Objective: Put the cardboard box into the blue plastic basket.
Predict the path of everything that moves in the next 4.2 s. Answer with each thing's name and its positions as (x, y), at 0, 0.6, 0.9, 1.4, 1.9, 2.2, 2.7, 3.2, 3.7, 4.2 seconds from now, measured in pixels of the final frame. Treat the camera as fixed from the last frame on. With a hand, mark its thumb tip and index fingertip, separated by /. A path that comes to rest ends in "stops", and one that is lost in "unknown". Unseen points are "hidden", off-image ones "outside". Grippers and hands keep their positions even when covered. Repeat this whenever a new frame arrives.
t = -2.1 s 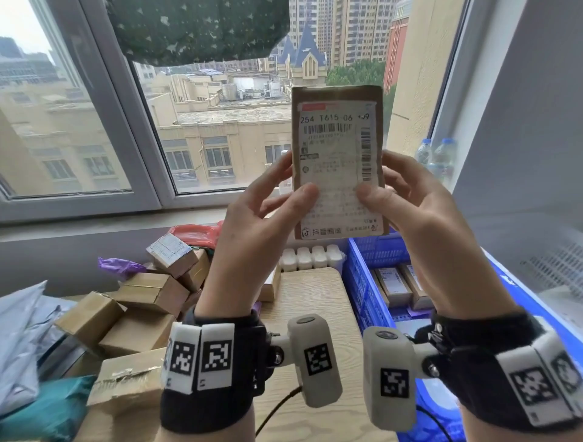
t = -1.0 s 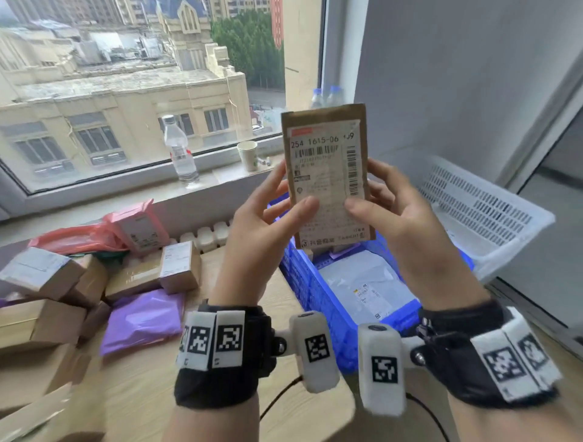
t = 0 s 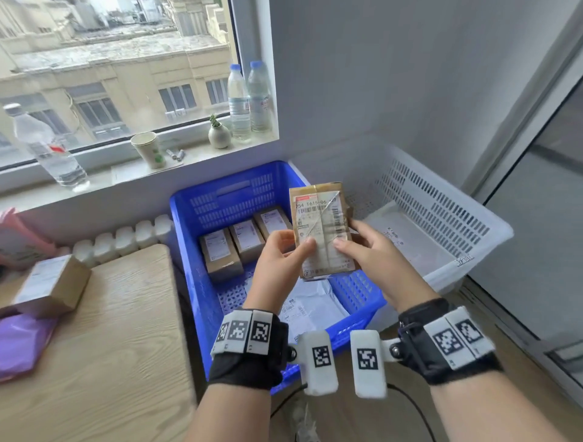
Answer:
small cardboard box with white label: (322, 230) (280, 205) (261, 211) (225, 227) (207, 228) stops
left hand: (312, 239)/(303, 235) (270, 210)/(271, 206) (256, 221)/(261, 212) (220, 240)/(218, 238) (206, 246)/(207, 240) (206, 248)/(202, 241) (215, 240)/(209, 228) (202, 239)/(194, 223) (132, 312)/(113, 305) outside
right hand: (334, 240)/(331, 220) (289, 209)/(283, 199) (273, 219)/(264, 210) (238, 231)/(228, 225) (224, 237)/(221, 227) (218, 239)/(217, 230) (233, 225)/(235, 222) (228, 221)/(229, 218) (174, 280)/(174, 270) outside

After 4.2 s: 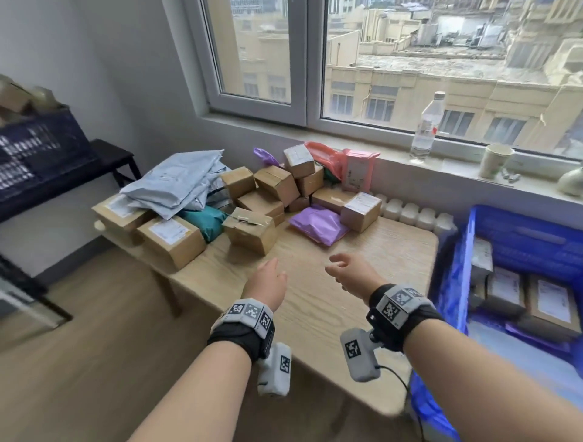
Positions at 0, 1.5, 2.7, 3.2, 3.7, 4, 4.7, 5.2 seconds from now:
cardboard box with yellowish tape: (250, 230) (260, 241) (277, 249) (283, 261) (284, 264) (289, 240) (288, 140) (288, 131)
left hand: (282, 269)/(275, 256) (235, 216)/(237, 225) (238, 247)/(247, 240) (260, 243)/(264, 241) (270, 249)/(270, 255) (269, 225)/(274, 227) (253, 135)/(255, 119) (244, 125)/(251, 101)
right hand: (324, 268)/(328, 261) (265, 224)/(274, 233) (281, 236)/(290, 245) (277, 251)/(276, 262) (284, 254)/(279, 259) (285, 230)/(284, 232) (261, 135)/(286, 129) (254, 121)/(283, 115)

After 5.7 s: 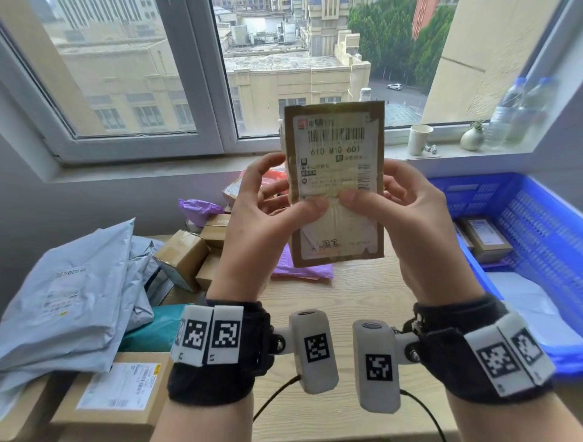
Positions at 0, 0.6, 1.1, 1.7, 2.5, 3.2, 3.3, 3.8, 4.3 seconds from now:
cardboard box with yellowish tape: (335, 183) (363, 201) (487, 258) outside (582, 222) (484, 215) (474, 216) (454, 218) (456, 217)
left hand: (323, 205)/(294, 154) (352, 218)/(335, 179) (486, 268)/(473, 244) outside outside/(569, 230) (489, 221)/(480, 218) (477, 222)/(465, 220) (453, 226)/(447, 217) (455, 234)/(449, 219)
right hand: (345, 196)/(356, 167) (371, 216)/(376, 190) (513, 269)/(522, 257) outside outside (497, 223)/(488, 219) (486, 223)/(477, 219) (466, 227)/(460, 222) (467, 225)/(463, 223)

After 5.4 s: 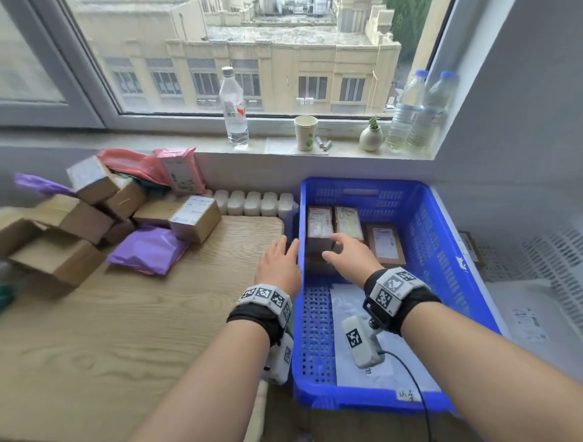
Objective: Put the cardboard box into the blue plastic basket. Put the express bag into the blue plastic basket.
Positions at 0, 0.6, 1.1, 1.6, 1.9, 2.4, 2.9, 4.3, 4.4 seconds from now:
gray express bag with shipping label: hidden outside outside outside outside outside outside (16, 269) (33, 275)
left hand: (294, 262)/(294, 234) (161, 331)/(150, 298) outside outside outside outside outside outside outside
right hand: (324, 251)/(330, 234) (193, 311)/(206, 282) (10, 337)/(44, 309) outside outside outside outside outside (24, 225)/outside

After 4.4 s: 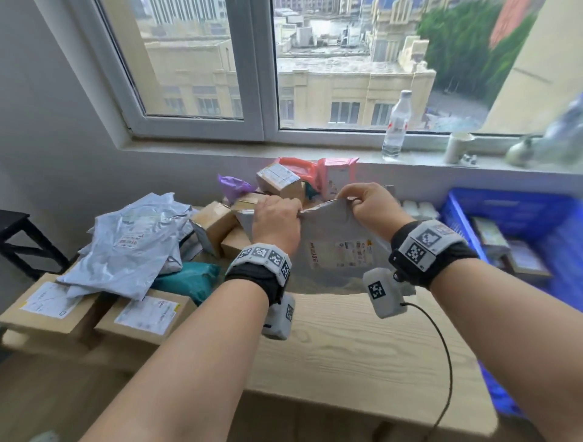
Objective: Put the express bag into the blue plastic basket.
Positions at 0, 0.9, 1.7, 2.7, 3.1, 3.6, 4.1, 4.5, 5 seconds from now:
gray express bag with shipping label: (335, 248) (347, 328) (348, 333) (354, 326) (370, 263) (412, 185) (452, 151) (460, 144) (465, 148)
left hand: (294, 212)/(299, 208) (300, 327)/(295, 324) (328, 332)/(320, 308) (307, 310)/(309, 311) (312, 249)/(312, 249) (328, 170)/(331, 171) (339, 137)/(340, 135) (345, 130)/(344, 128) (350, 136)/(349, 132)
right hand: (358, 205)/(331, 203) (394, 318)/(396, 306) (370, 327)/(380, 326) (399, 312)/(399, 325) (426, 252)/(426, 260) (508, 172)/(508, 174) outside outside outside

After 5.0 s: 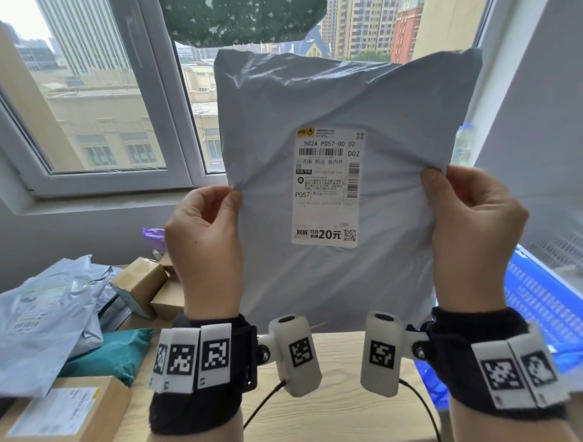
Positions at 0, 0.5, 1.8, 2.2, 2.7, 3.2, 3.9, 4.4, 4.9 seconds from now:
gray express bag with shipping label: (335, 190) (392, 255) (542, 247) (502, 249) (473, 303) (469, 319) (466, 330) (469, 327) (480, 326)
left hand: (236, 190)/(234, 188) (311, 235)/(312, 234) (478, 244)/(479, 245) (458, 256)/(462, 255) (440, 310)/(443, 307) (453, 327)/(443, 321) (475, 362)/(453, 326) (472, 351)/(452, 322) (472, 292)/(459, 273)
right hand: (435, 167)/(435, 166) (488, 245)/(483, 243) (580, 251)/(580, 247) (527, 253)/(527, 249) (489, 298)/(490, 295) (487, 319)/(480, 299) (504, 354)/(473, 318) (504, 348)/(475, 316) (492, 289)/(479, 276)

